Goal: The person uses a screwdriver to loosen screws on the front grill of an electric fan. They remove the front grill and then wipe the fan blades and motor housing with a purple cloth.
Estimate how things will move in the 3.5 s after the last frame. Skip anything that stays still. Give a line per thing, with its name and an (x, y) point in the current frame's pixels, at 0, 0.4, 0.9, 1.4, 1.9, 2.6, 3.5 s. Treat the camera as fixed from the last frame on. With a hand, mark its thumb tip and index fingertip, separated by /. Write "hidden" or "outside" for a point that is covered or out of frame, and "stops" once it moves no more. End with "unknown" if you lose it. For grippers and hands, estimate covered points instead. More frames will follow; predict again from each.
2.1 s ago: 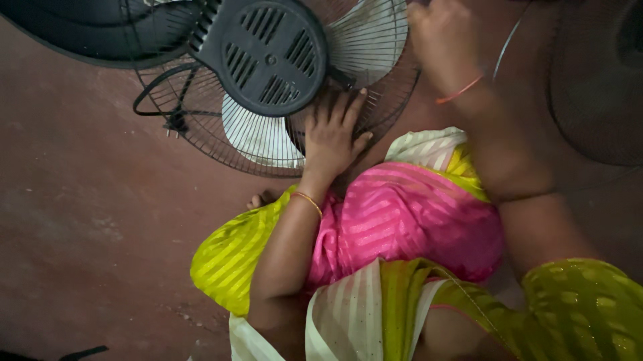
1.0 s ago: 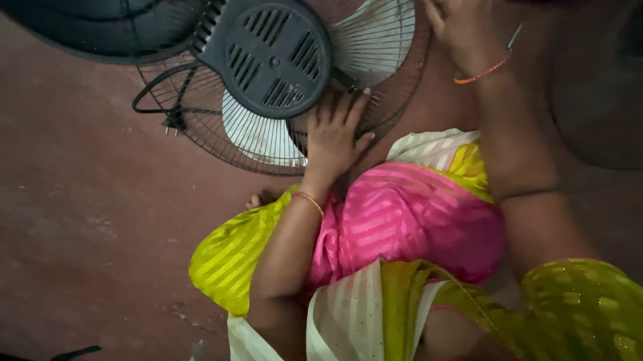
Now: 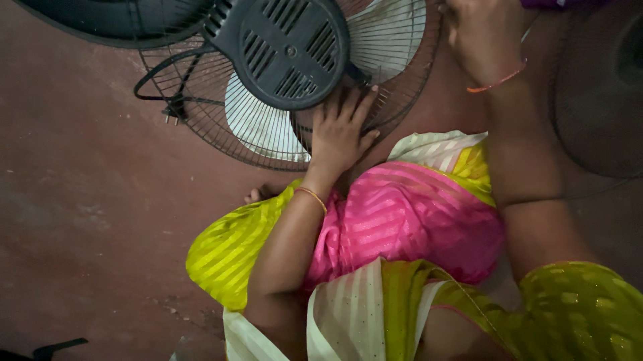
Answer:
right hand: (452, 16)/(449, 11) (457, 17)/(441, 5) (452, 14)/(440, 8) (453, 14)/(441, 3) (455, 9)/(451, 4) outside (443, 2)/outside

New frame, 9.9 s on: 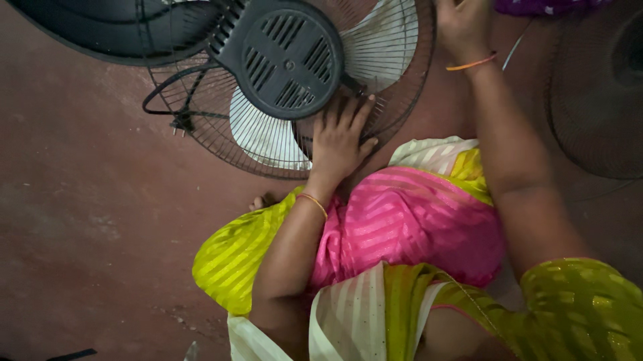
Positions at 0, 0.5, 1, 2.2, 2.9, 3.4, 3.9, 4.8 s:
right hand: outside/(442, 8) (442, 4)/(441, 8) stops

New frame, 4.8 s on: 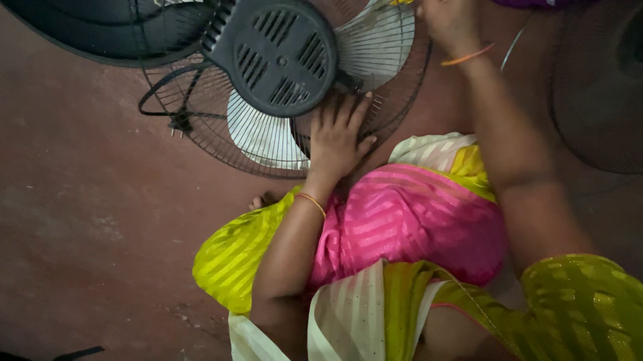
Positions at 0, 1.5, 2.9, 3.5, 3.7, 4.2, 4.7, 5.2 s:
yellow-handled screwdriver: hidden (423, 85) (397, 52) (387, 51) (416, 33) (378, 62) (405, 39) (401, 30)
left hand: (375, 140)/(367, 95) (370, 148)/(367, 104) (333, 119)/(333, 88) (341, 125)/(335, 90) stops

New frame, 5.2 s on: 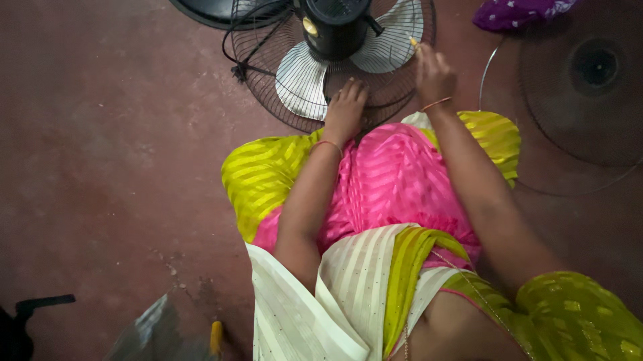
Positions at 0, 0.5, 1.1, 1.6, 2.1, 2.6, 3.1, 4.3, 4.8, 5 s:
yellow-handled screwdriver: (416, 44) (408, 75) (394, 87) (402, 86) (483, 50) (405, 82) (414, 77) (371, 77) (300, 58) (301, 58)
purple patterned cloth: (520, 13) (520, 13) (520, 13) (520, 13) (520, 13) (520, 13) (520, 13) (544, 2) (320, 44) (300, 27)
left hand: (365, 118)/(366, 86) (369, 98)/(363, 71) (361, 90)/(363, 82) (363, 95)/(365, 90) (379, 101)/(378, 98) (351, 73)/(343, 44) (349, 87)/(349, 70) (370, 91)/(365, 80) (311, 56)/(303, 50) (308, 52)/(303, 47)
right hand: (415, 56)/(417, 50) (415, 67)/(412, 66) (405, 82)/(399, 83) (419, 71)/(409, 80) (482, 58)/(479, 54) (414, 82)/(413, 77) (417, 77)/(417, 72) (538, 17)/outside (361, 42)/(368, 25) (321, 46)/outside

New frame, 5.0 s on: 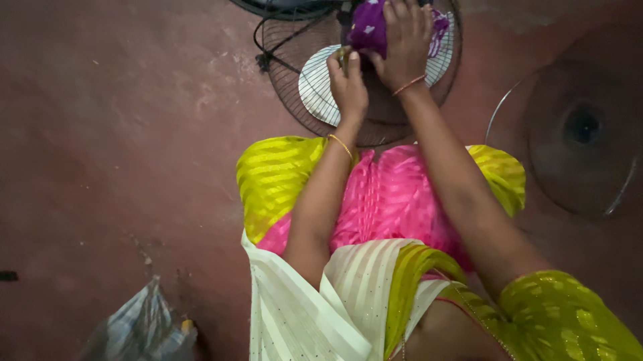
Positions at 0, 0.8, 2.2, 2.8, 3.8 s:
yellow-handled screwdriver: (344, 58) (363, 44) (370, 54) (371, 60) (386, 66)
purple patterned cloth: (390, 27) (400, 70) (438, 58) (452, 83) (456, 112)
left hand: (354, 54)/(347, 49) (362, 45)/(363, 32) (379, 65)/(366, 40) (382, 68)/(370, 40) (389, 82)/(381, 48)
right hand: (367, 51)/(388, 6) (408, 99)/(394, 75) (425, 76)/(428, 70) (466, 88)/(465, 74) (458, 107)/(462, 102)

